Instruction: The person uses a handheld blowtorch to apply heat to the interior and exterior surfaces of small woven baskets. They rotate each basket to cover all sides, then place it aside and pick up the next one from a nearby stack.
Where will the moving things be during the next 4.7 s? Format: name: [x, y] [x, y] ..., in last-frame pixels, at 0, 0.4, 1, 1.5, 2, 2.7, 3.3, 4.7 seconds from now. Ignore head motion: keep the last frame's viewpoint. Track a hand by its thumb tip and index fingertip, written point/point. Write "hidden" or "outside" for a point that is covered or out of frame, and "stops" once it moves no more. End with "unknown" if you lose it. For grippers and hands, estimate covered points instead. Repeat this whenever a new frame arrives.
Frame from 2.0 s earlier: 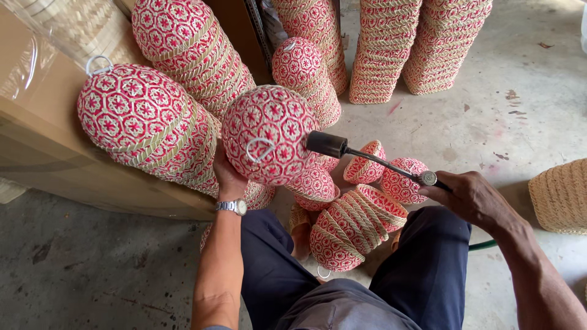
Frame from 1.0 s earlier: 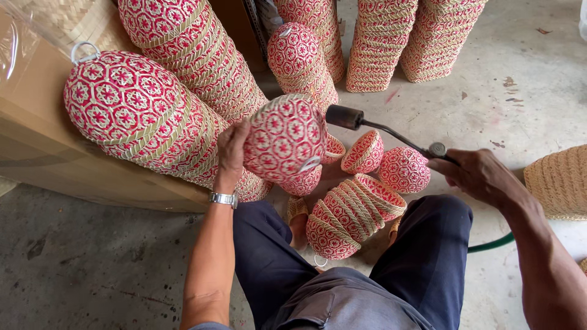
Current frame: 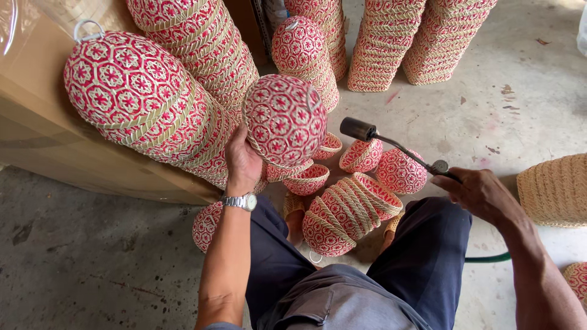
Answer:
handheld gas blowtorch: [405, 151] [398, 151] [408, 128] [386, 108] [386, 97] [362, 150] [345, 155] [377, 153]
red woven dome basket with white loop: [284, 120] [292, 117] [291, 119] [317, 127] [357, 161] [331, 147] [315, 126] [298, 123]
left hand: [240, 126]/[250, 120] [272, 138]/[278, 132] [303, 170]/[303, 160] [326, 180]/[329, 170] [384, 211]/[376, 180] [294, 163]/[298, 163] [297, 164]/[288, 152] [293, 162]/[284, 152]
right hand: [438, 179]/[444, 191] [431, 179]/[446, 193] [436, 160]/[440, 165] [397, 150]/[417, 153] [398, 140]/[412, 136] [393, 180]/[395, 173] [365, 181]/[374, 179] [400, 190]/[407, 186]

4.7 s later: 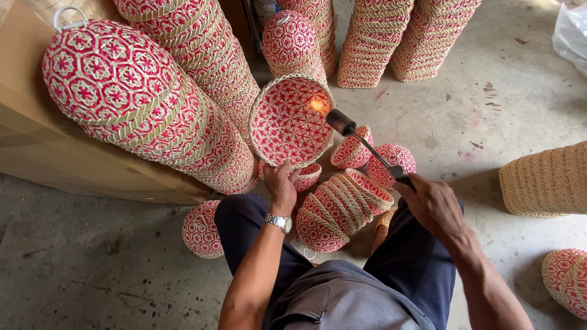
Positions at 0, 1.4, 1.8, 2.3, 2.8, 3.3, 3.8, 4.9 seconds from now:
handheld gas blowtorch: [372, 151] [357, 166] [395, 163] [399, 160] [396, 173] [389, 170] [424, 130] hidden
red woven dome basket with white loop: [292, 122] [322, 135] [310, 145] [293, 149] [279, 117] [272, 144] [130, 231] [197, 213]
left hand: [287, 161]/[278, 152] [288, 151]/[287, 161] [276, 153]/[278, 162] [263, 120]/[267, 108] [272, 143]/[275, 145] [287, 173]/[300, 177] [177, 229]/[185, 221] [229, 244]/[219, 229]
right hand: [396, 186]/[402, 183] [378, 189]/[381, 184] [421, 195]/[427, 200] [436, 189]/[445, 208] [432, 200]/[437, 220] [426, 194]/[434, 214] [446, 170]/[442, 178] unknown

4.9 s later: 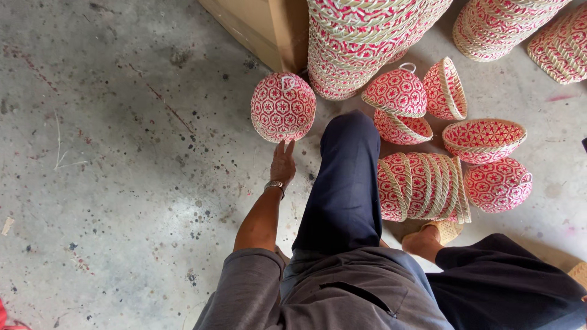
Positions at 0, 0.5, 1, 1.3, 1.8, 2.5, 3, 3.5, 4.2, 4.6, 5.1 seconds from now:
handheld gas blowtorch: hidden hidden hidden hidden outside outside [582, 149] [581, 149] outside outside outside
red woven dome basket with white loop: [283, 107] [287, 95] [283, 103] [269, 114] stops
red woven dome basket with white loop: [396, 93] [396, 93] [396, 93] [396, 93] [396, 93] [384, 105] [375, 118] [378, 123] [495, 64] [530, 68] [490, 108]
left hand: [291, 157]/[291, 137] [285, 102]/[279, 85] [291, 95]/[295, 83] [286, 106]/[288, 91] [407, 103]/[409, 87] [386, 82]/[398, 75] [374, 101]/[370, 91] [380, 98]/[373, 98] [466, 36]/[462, 35] [518, 18]/[516, 13] [498, 40]/[508, 35]

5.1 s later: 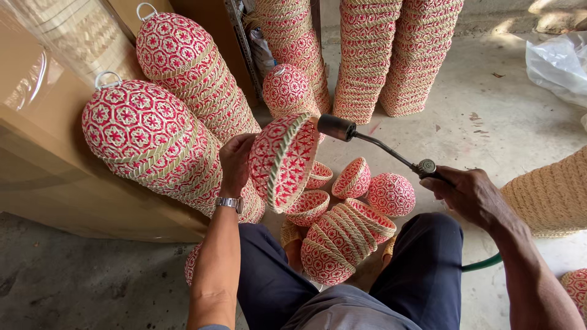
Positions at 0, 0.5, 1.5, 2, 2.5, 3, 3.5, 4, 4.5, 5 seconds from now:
handheld gas blowtorch: [387, 149] [387, 153] [377, 171] [367, 171] [360, 176] [365, 164] [365, 200] [371, 173] [381, 185] [397, 153]
red woven dome basket with white loop: [283, 161] [272, 134] [281, 142] [292, 154] [294, 154] [301, 165] [304, 173] [296, 166] [289, 160] [287, 185]
left hand: [249, 140]/[252, 134] [250, 143]/[254, 139] [249, 142]/[250, 139] [256, 146]/[259, 141] [256, 143]/[260, 138] [266, 158]/[270, 153] [270, 161]/[277, 157] [266, 166]/[270, 167] [260, 149]/[260, 147] [264, 153]/[266, 152]
right hand: [425, 182]/[427, 181] [426, 189]/[429, 193] [418, 201]/[425, 213] [400, 195]/[399, 191] [397, 203]/[396, 202] [396, 193]/[394, 189] [403, 213]/[398, 206] [411, 204]/[413, 205] [422, 207]/[425, 201] [443, 175]/[449, 186]

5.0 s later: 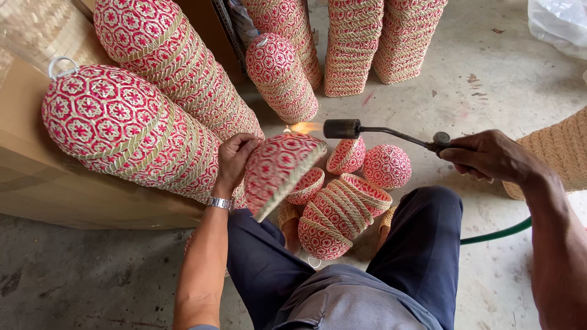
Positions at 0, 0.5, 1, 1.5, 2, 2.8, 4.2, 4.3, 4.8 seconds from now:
handheld gas blowtorch: [394, 133] [394, 109] [375, 107] [358, 115] [372, 148] [368, 153] [378, 158] [384, 153] [375, 147]
red woven dome basket with white loop: [281, 172] [297, 150] [344, 177] [331, 162] [298, 150] [269, 144] [270, 128] [273, 129] [283, 142]
left hand: [254, 140]/[256, 138] [283, 158]/[289, 152] [325, 196]/[317, 181] [338, 196]/[336, 196] [275, 160]/[281, 170] [229, 160]/[239, 147] [227, 147]/[234, 136] [225, 145]/[234, 136] [249, 139]/[258, 147]
right hand: [443, 154]/[450, 165] [413, 155]/[425, 172] [385, 150]/[395, 158] [376, 152]/[388, 147] [406, 178]/[409, 180] [407, 182]/[414, 197] [419, 183]/[425, 199] [423, 181]/[429, 197] [422, 168]/[434, 185]

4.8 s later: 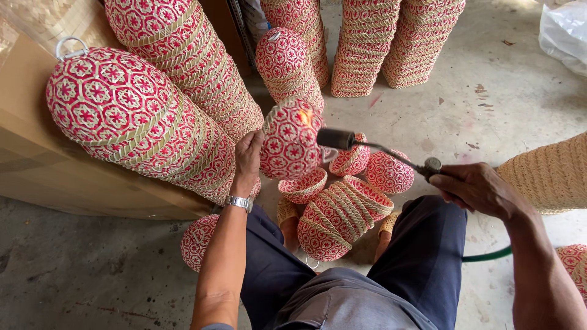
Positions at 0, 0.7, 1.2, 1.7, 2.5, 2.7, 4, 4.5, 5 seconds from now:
handheld gas blowtorch: [387, 151] [382, 141] [386, 152] [388, 148] [360, 153] [383, 136] [371, 97] [399, 94] [430, 91]
red woven dome basket with white loop: [293, 139] [306, 141] [287, 127] [292, 134] [293, 138] [294, 145] [146, 236] [199, 228] [196, 217]
left hand: [258, 134]/[266, 143] [274, 144]/[284, 146] [256, 144]/[263, 133] [259, 145]/[266, 157] [265, 151]/[274, 149] [261, 157]/[269, 155] [128, 292]/[132, 278] [213, 236]/[190, 241] [202, 200]/[182, 198]
right hand: [434, 176]/[445, 194] [423, 166]/[422, 167] [422, 186]/[429, 204] [428, 172]/[432, 185] [403, 178]/[409, 193] [423, 168]/[429, 186] [437, 170]/[441, 184] [438, 160]/[442, 171] [452, 145]/[456, 155]

